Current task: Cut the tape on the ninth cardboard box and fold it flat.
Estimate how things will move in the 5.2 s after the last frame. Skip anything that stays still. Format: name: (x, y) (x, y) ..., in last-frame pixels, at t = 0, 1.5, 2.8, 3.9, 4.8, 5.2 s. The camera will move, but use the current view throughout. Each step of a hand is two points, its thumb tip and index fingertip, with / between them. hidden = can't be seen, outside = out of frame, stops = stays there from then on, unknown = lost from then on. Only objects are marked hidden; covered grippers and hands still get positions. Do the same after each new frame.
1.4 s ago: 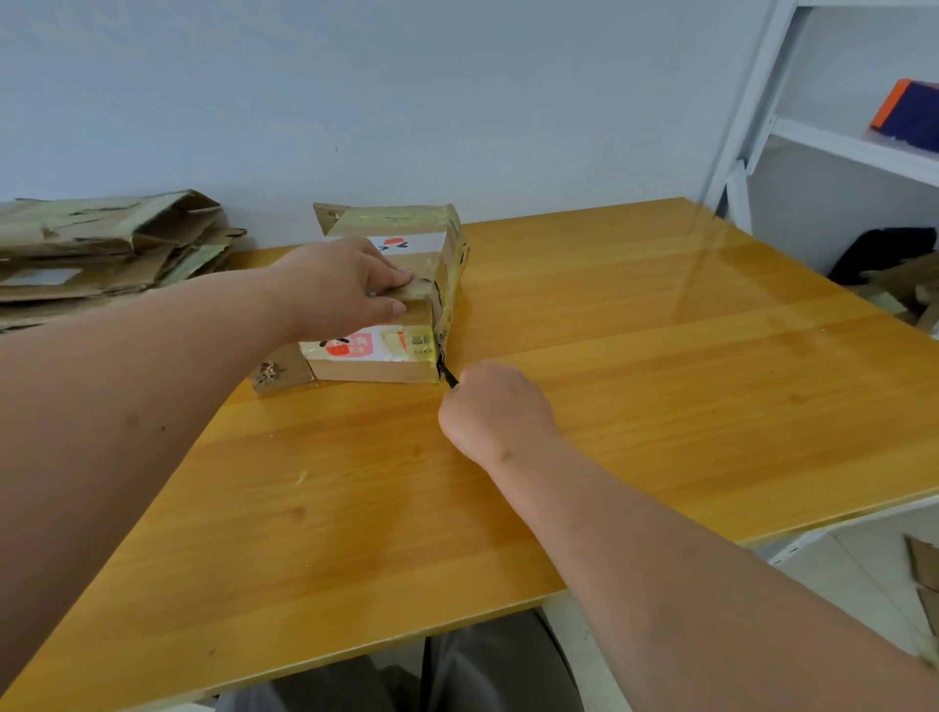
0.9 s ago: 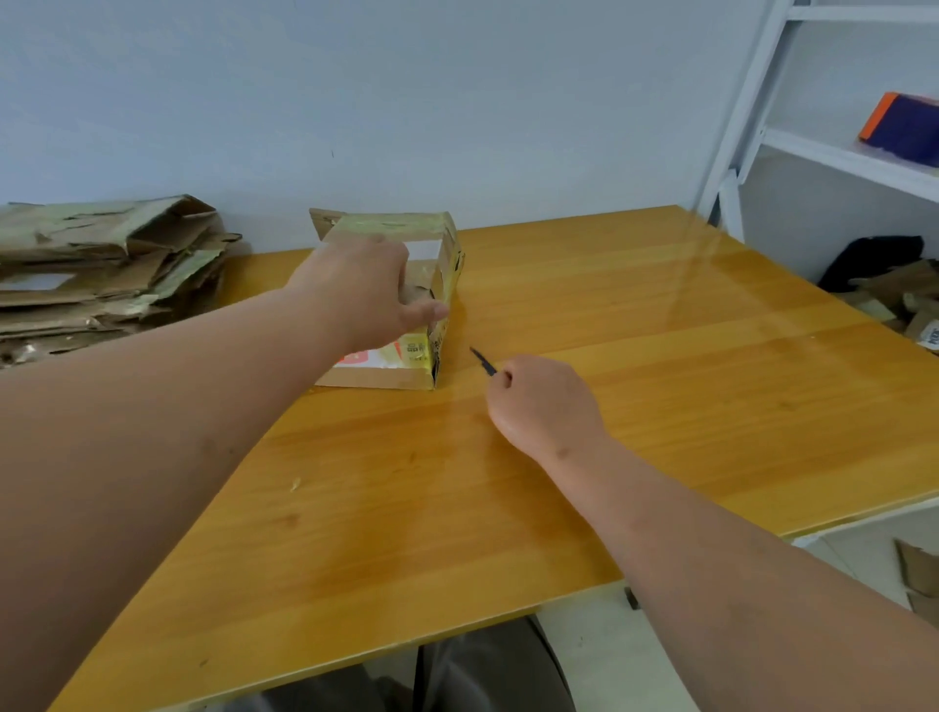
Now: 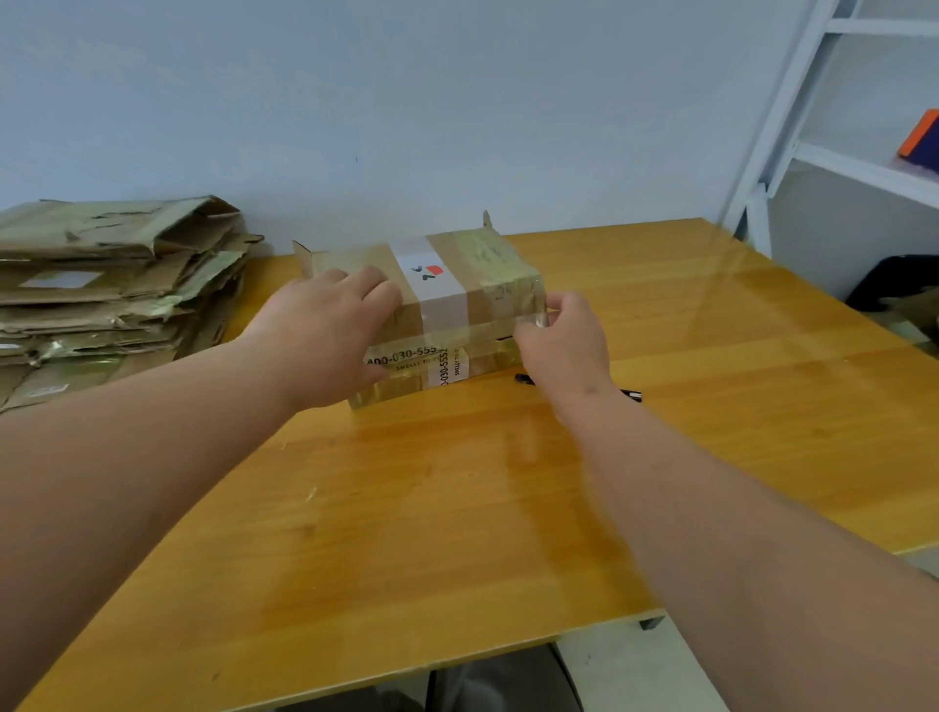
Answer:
brown cardboard box with white and red labels: (428, 316) (441, 318) (410, 316) (422, 351) (400, 382) (396, 385)
left hand: (396, 373)/(397, 295) (421, 317)/(361, 245) (326, 366)/(351, 227) (447, 385)/(450, 277) (348, 424)/(380, 387) (361, 450)/(361, 385)
right hand: (523, 321)/(533, 301) (547, 304)/(531, 309) (512, 322)/(514, 312) (522, 381)/(514, 380) (463, 391)/(463, 375) (411, 418)/(453, 369)

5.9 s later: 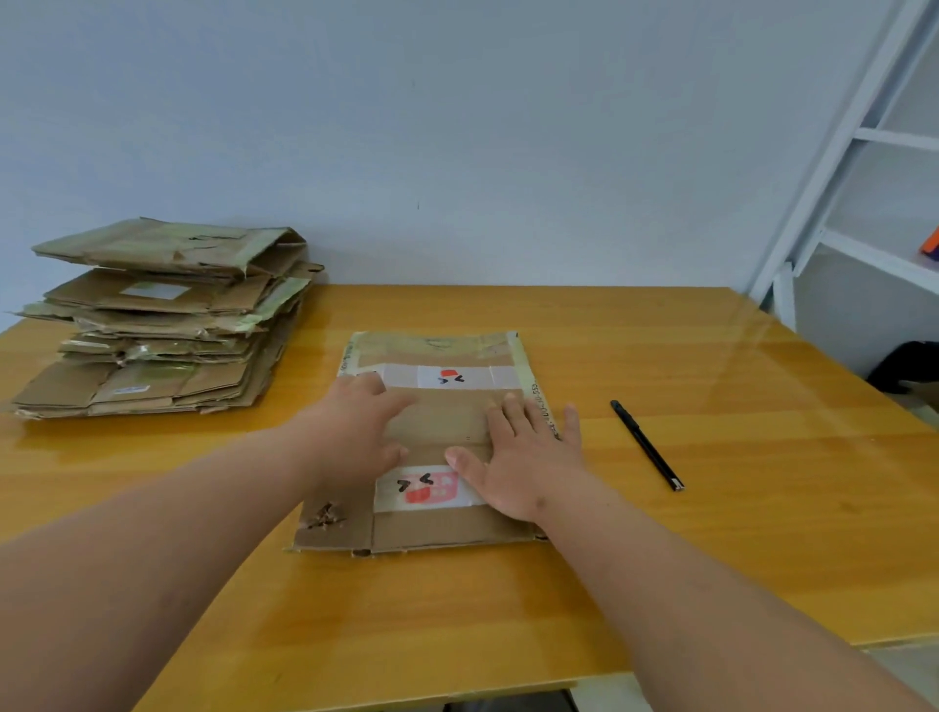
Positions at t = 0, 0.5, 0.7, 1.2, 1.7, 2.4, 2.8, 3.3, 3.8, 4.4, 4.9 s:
brown cardboard box with white and red labels: (433, 437) (428, 439) (431, 441) (441, 445) (440, 451) (442, 457) (438, 454) (439, 452) (437, 451) (432, 448) (439, 456)
left hand: (415, 446)/(416, 384) (415, 465)/(389, 404) (421, 437)/(395, 402) (438, 423)/(413, 382) (431, 394)/(416, 374) (450, 385)/(415, 339) (442, 383)/(410, 345) (442, 408)/(410, 364) (444, 448)/(414, 393) (420, 462)/(397, 405) (392, 468)/(342, 407)
right hand: (453, 445)/(492, 398) (450, 451)/(481, 397) (451, 443)/(479, 409) (454, 424)/(482, 398) (467, 397)/(483, 383) (446, 378)/(476, 340) (446, 374)/(478, 340) (463, 411)/(486, 382) (457, 431)/(467, 397) (458, 447)/(478, 404) (492, 443)/(528, 422)

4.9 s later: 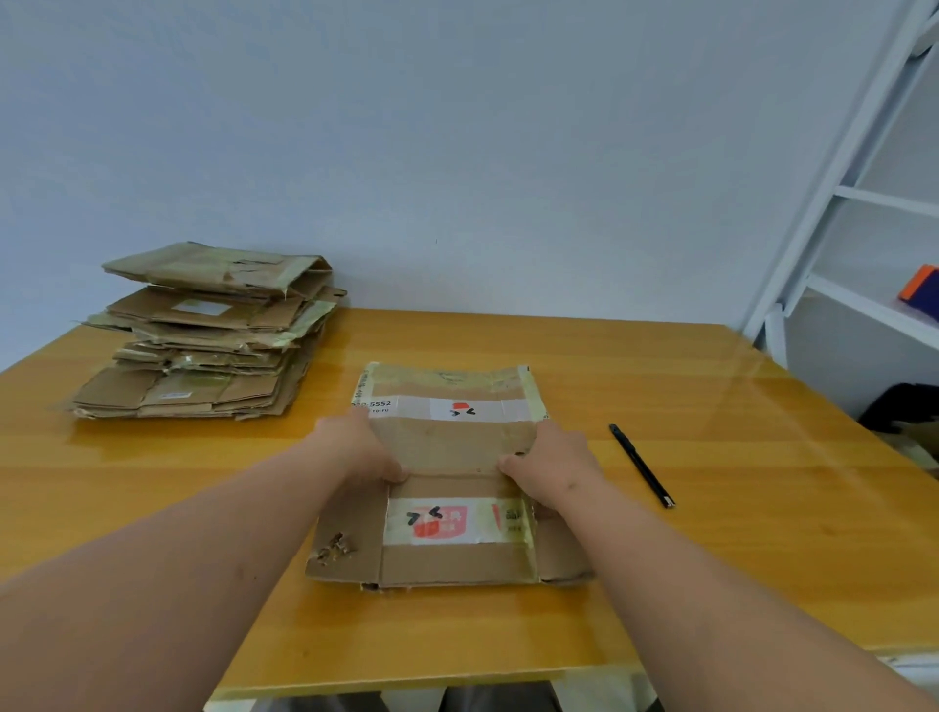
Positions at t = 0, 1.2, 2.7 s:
brown cardboard box with white and red labels: (450, 467) (253, 289) (240, 308)
left hand: (409, 476)/(363, 419) (169, 284)/(147, 252) (213, 306)/(199, 293)
right hand: (500, 457)/(533, 440) (354, 302)/(365, 263) (248, 311)/(269, 307)

